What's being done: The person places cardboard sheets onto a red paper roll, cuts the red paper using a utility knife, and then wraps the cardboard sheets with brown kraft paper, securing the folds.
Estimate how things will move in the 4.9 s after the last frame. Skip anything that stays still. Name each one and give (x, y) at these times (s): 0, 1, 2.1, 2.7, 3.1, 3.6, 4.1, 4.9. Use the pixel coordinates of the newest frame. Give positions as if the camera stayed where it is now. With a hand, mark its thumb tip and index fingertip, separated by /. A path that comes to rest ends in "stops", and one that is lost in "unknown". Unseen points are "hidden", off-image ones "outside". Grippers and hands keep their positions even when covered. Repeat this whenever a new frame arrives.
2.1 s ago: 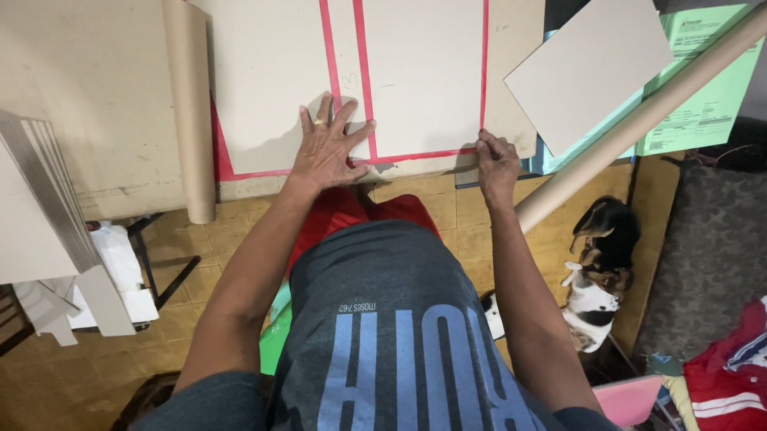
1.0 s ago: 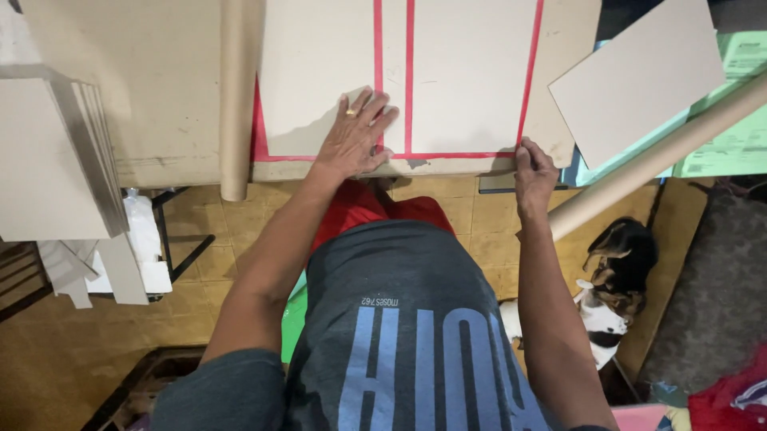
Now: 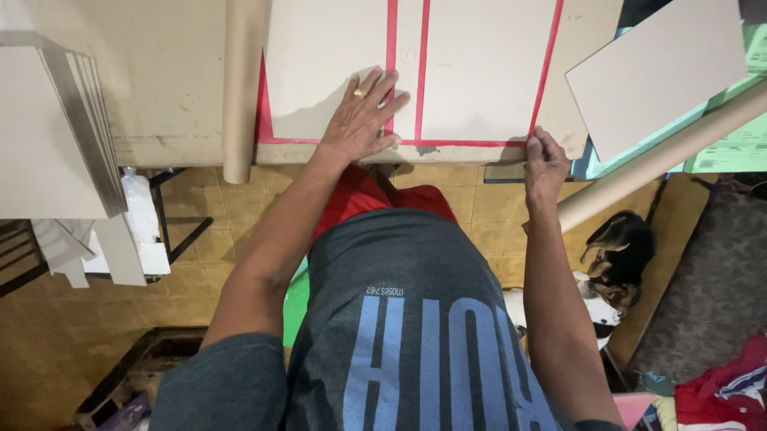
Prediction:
left hand: (396, 139)/(406, 95) (400, 139)/(402, 88) (285, 126)/(269, 97) (286, 127)/(271, 98) (286, 127)/(275, 101) (275, 126)/(273, 96) (283, 126)/(271, 98) (286, 128)/(270, 98)
right hand: (534, 139)/(538, 129) (533, 139)/(536, 129) (357, 148)/(368, 127) (361, 147)/(371, 125) (368, 148)/(377, 130) (361, 147)/(367, 131) (368, 148)/(376, 129) (366, 151)/(375, 129)

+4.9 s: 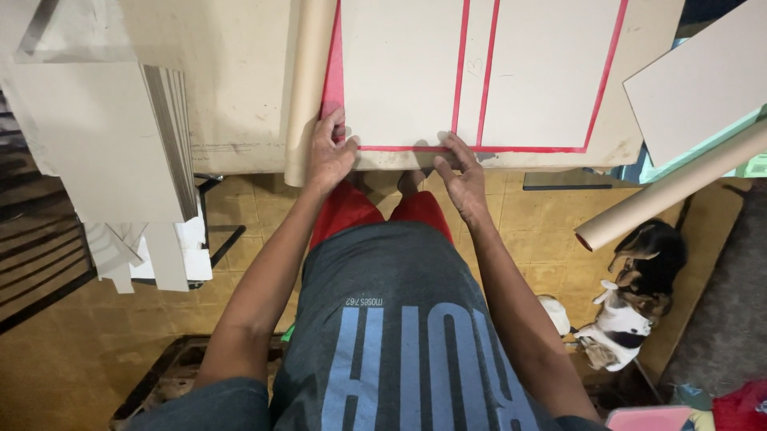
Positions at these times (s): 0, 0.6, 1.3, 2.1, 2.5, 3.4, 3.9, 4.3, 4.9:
short roll of red and kraft paper: (308, 78) (246, 61) (176, 53) (176, 37) (188, 56) (215, 56) (230, 56) (233, 52) (235, 51)
utility knife: hidden hidden outside outside (345, 59) (392, 140) (341, 20) outside outside
left hand: (355, 138)/(341, 110) (277, 114)/(271, 86) (196, 20)/outside (194, 16)/outside (211, 30)/outside unknown
right hand: (436, 159)/(444, 138) (484, 211)/(486, 203) outside unknown

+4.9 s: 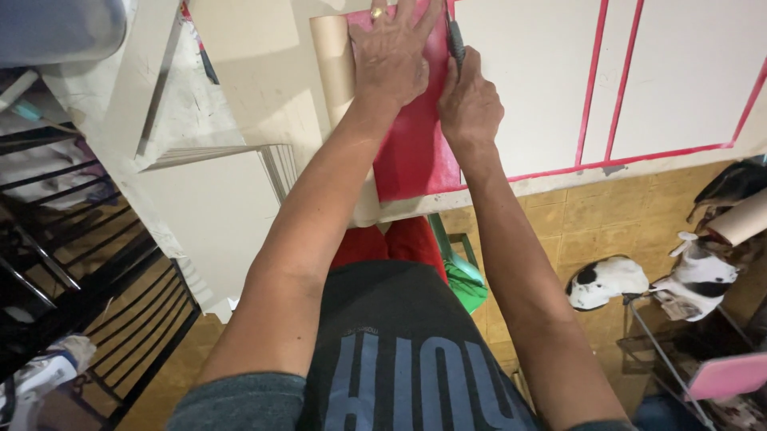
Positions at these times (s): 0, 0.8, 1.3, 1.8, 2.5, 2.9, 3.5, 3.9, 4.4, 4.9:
cardboard panels on red and kraft cover paper: (609, 69) (609, 69) (609, 69) (609, 69) (609, 69) (609, 69) (600, 67) (586, 66) (612, 75) (713, 66)
short roll of red and kraft paper: (344, 117) hidden hidden (375, 123) (315, 111) (307, 118) stops
utility knife: (455, 38) (463, 135) (464, 199) (498, 214) (505, 130) (621, 195) outside outside stops
right hand: (453, 63)/(462, 62) (460, 155)/(470, 146) (460, 216)/(470, 206) (493, 229)/(492, 229) (500, 142)/(494, 143) (608, 200)/(607, 198) outside (744, 88)/(751, 72) (727, 112)/(724, 92) (749, 118)/(709, 100)

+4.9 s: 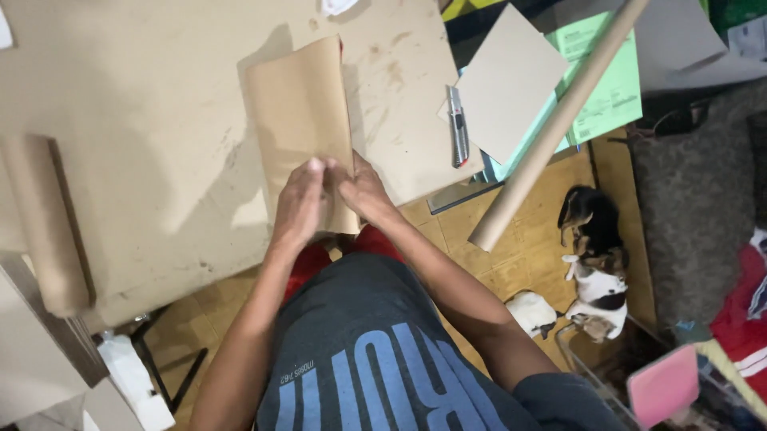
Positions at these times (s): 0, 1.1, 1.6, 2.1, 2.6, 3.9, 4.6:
cardboard panels on red and kraft cover paper: (304, 132) (295, 168) (184, 202) (191, 229) (325, 204) (610, 224) (602, 217)
long roll of red and kraft paper: (563, 114) (563, 114) (563, 114) (563, 114) (563, 114) (583, 58) (508, 8)
left hand: (316, 157)/(329, 162) (254, 238)/(245, 213) (114, 306)/(138, 267) (138, 250)/(145, 243) (273, 217)/(268, 215) (524, 106)/(552, 59) (480, 19)/outside
right hand: (330, 159)/(329, 153) (334, 200)/(350, 187) (202, 251)/(216, 210) (218, 289)/(229, 256) (407, 297)/(387, 255) (643, 255)/(643, 271) (633, 251)/(636, 252)

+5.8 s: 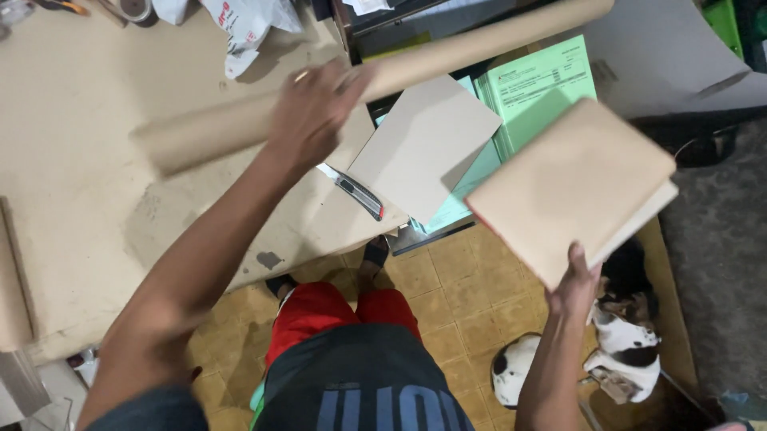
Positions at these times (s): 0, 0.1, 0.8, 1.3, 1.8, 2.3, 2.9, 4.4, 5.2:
cardboard panels on red and kraft cover paper: (573, 192) (575, 162) (530, 115) (526, 129) stops
long roll of red and kraft paper: (378, 79) (361, 100) (112, 217) (96, 240) (118, 236) (106, 230) (70, 240) stops
single grey cardboard sheet: (424, 148) (424, 148) (424, 148) (424, 148) (417, 133) (327, 154) (9, 277) outside outside
left hand: (325, 94)/(367, 66) (287, 147)/(329, 106) (168, 344)/(125, 328) (165, 319)/(126, 301) (168, 313)/(123, 310) (161, 311)/(105, 314) (29, 353)/(50, 325) (13, 416)/(7, 403) (60, 287)/(50, 269)
right hand: (575, 245)/(590, 231) (582, 201)/(600, 196) (521, 163)/(534, 161) (432, 197)/(440, 190) (424, 192)/(458, 187) (348, 216)/(347, 213) (132, 329)/(137, 333) (169, 315)/(185, 303) (151, 201)/(182, 174)

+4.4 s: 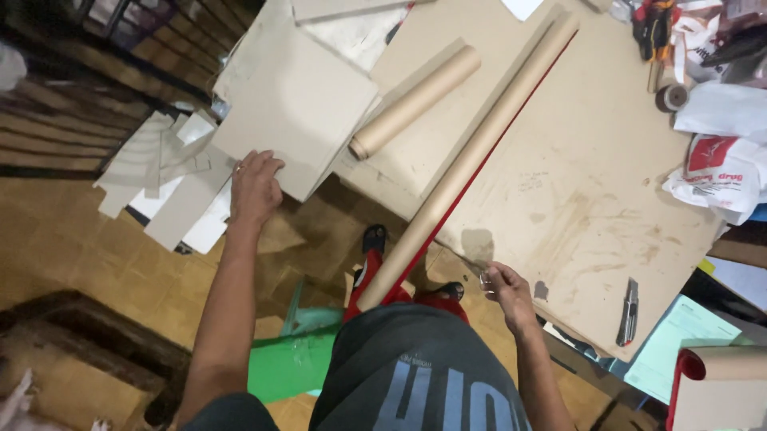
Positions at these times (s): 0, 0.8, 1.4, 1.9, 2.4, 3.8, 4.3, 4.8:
long roll of red and kraft paper: (470, 162) (470, 162) (492, 111) (481, 123) (482, 118) (502, 113) (514, 118) (588, 170)
orange and black pliers: (653, 29) (653, 29) (653, 29) (653, 29) (638, 7) (638, 18) stops
small yellow and black tool: hidden hidden hidden hidden hidden (642, 85) (540, 357) (642, 417)
left hand: (271, 179)/(281, 167) (448, 166)/(438, 139) (446, 168)/(459, 132) (439, 178)/(439, 147) (437, 179)/(438, 148) (440, 179)/(438, 150) (450, 179)/(435, 145) (565, 281)/(580, 266)
right hand: (491, 267)/(489, 264) (560, 194)/(579, 197) (599, 169)/(620, 168) (634, 45)/(634, 52) (634, 29)/(654, 4) (637, 88)/(649, 76) (541, 345)/(544, 348) (661, 406)/(659, 398)

